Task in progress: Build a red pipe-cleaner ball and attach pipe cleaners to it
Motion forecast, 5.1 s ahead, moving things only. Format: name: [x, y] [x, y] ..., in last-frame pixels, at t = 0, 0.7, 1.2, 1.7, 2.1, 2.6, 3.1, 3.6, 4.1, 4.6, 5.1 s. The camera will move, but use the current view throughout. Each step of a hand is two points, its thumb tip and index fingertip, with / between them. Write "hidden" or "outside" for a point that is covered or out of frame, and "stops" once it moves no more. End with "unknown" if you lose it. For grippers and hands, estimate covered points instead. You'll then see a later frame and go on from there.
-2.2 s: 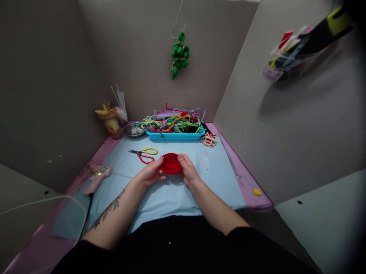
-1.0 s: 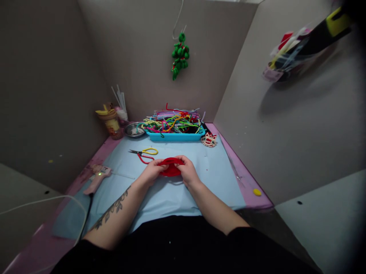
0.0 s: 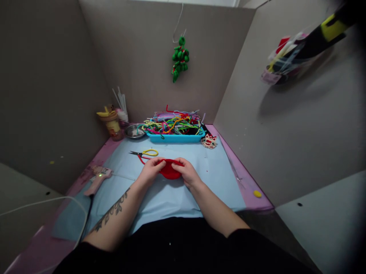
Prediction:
red woven pipe-cleaner dome: [170, 169] [171, 169] [175, 169] [172, 168] [167, 171] [168, 167] [168, 163] [170, 168] [172, 166] [174, 163] [168, 166]
left hand: [168, 162]/[168, 162] [167, 159]/[170, 159] [173, 170]/[173, 167] [171, 169]/[170, 163] [169, 163]/[167, 164] [165, 164]/[165, 162] [164, 162]/[165, 160] [162, 168]/[168, 160] [163, 167]/[168, 159] [175, 178]/[171, 151] [173, 181]/[170, 156]
right hand: [171, 164]/[174, 164] [177, 157]/[171, 162] [180, 155]/[179, 161] [175, 157]/[171, 163] [169, 166]/[171, 165] [173, 166]/[172, 164] [172, 165]/[173, 159] [178, 170]/[172, 164] [181, 166]/[176, 164] [174, 162]/[175, 157] [167, 166]/[167, 162]

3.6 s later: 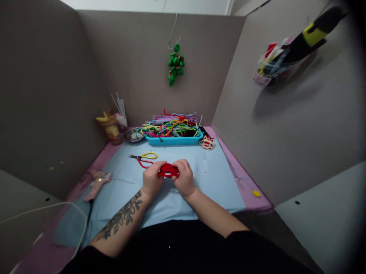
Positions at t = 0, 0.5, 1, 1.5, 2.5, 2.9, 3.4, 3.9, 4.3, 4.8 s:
red woven pipe-cleaner dome: [169, 170] [170, 169] [172, 165] [167, 169] [164, 165] [167, 160] [166, 162] [162, 165] [166, 173] [166, 175]
left hand: [161, 171]/[166, 162] [162, 170]/[167, 162] [174, 180]/[169, 154] [172, 183]/[168, 159] [170, 179]/[167, 155] [168, 174]/[160, 149] [167, 170]/[165, 153] [162, 166]/[164, 153] [158, 159]/[174, 164] [163, 162]/[170, 160]
right hand: [176, 173]/[171, 167] [179, 168]/[174, 167] [172, 164]/[173, 160] [165, 169]/[166, 165] [167, 176]/[166, 173] [168, 170]/[167, 169] [169, 168]/[167, 170] [166, 176]/[163, 174] [168, 169]/[171, 156] [173, 169]/[168, 168]

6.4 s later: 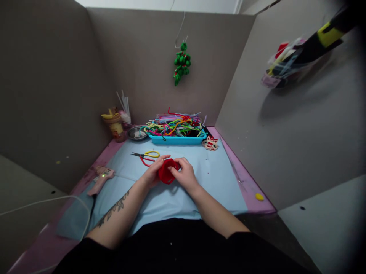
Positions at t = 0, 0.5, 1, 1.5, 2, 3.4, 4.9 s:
red woven pipe-cleaner dome: [168, 171] [172, 169] [169, 173] [168, 174] [169, 171] [170, 162] [172, 161]
left hand: [163, 159]/[169, 156] [171, 170]/[174, 156] [161, 157]/[174, 159] [166, 162]/[173, 160] [164, 156]/[175, 159] [164, 159]/[167, 152] [166, 162]/[170, 152]
right hand: [171, 167]/[171, 164] [176, 164]/[177, 167] [176, 167]/[175, 168] [171, 167]/[173, 162] [168, 168]/[173, 159] [178, 158]/[175, 156] [179, 157]/[176, 155]

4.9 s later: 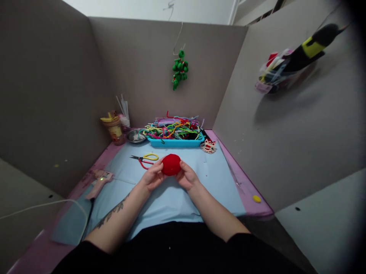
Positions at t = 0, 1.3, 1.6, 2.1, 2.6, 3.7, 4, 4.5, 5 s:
red woven pipe-cleaner dome: [171, 164] [172, 166] [172, 168] [174, 177] [170, 163] [166, 171] [170, 169] [169, 168] [169, 165]
left hand: [165, 165]/[169, 155] [163, 162]/[166, 156] [166, 166]/[169, 157] [167, 175]/[176, 164] [163, 163]/[168, 158] [170, 180]/[168, 176] [168, 180]/[166, 178] [167, 179]/[164, 153] [168, 177]/[162, 151]
right hand: [178, 160]/[174, 158] [180, 162]/[178, 157] [180, 162]/[178, 156] [179, 168]/[173, 160] [178, 164]/[176, 159] [169, 175]/[169, 178] [169, 183]/[171, 157] [167, 181]/[171, 159] [168, 176]/[172, 159]

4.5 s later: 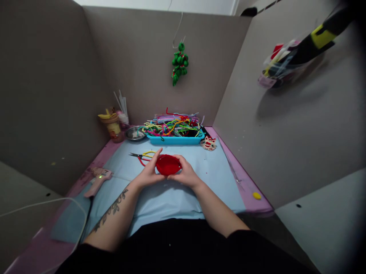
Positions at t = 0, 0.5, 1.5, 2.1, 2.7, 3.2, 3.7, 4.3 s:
left hand: [166, 176]/[163, 150] [167, 174]/[162, 148] [160, 162]/[166, 153] [139, 169]/[162, 154] [138, 163]/[162, 157] [145, 167]/[166, 153] [143, 154]/[161, 154] [147, 163]/[167, 154]
right hand: [166, 178]/[170, 157] [167, 174]/[171, 156] [186, 171]/[178, 150] [188, 178]/[174, 156] [189, 164]/[181, 154] [189, 169]/[177, 155] [183, 161]/[179, 156] [191, 165]/[178, 154]

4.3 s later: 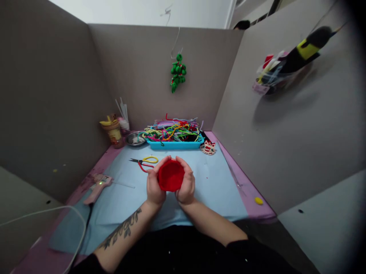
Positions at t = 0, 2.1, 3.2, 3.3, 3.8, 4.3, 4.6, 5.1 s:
right hand: [190, 171]/[177, 159] [191, 176]/[176, 161] [188, 176]/[180, 162] [189, 178]/[177, 162] [191, 178]/[179, 162] [189, 172]/[184, 158] [186, 177]/[177, 162] [183, 171]/[181, 157]

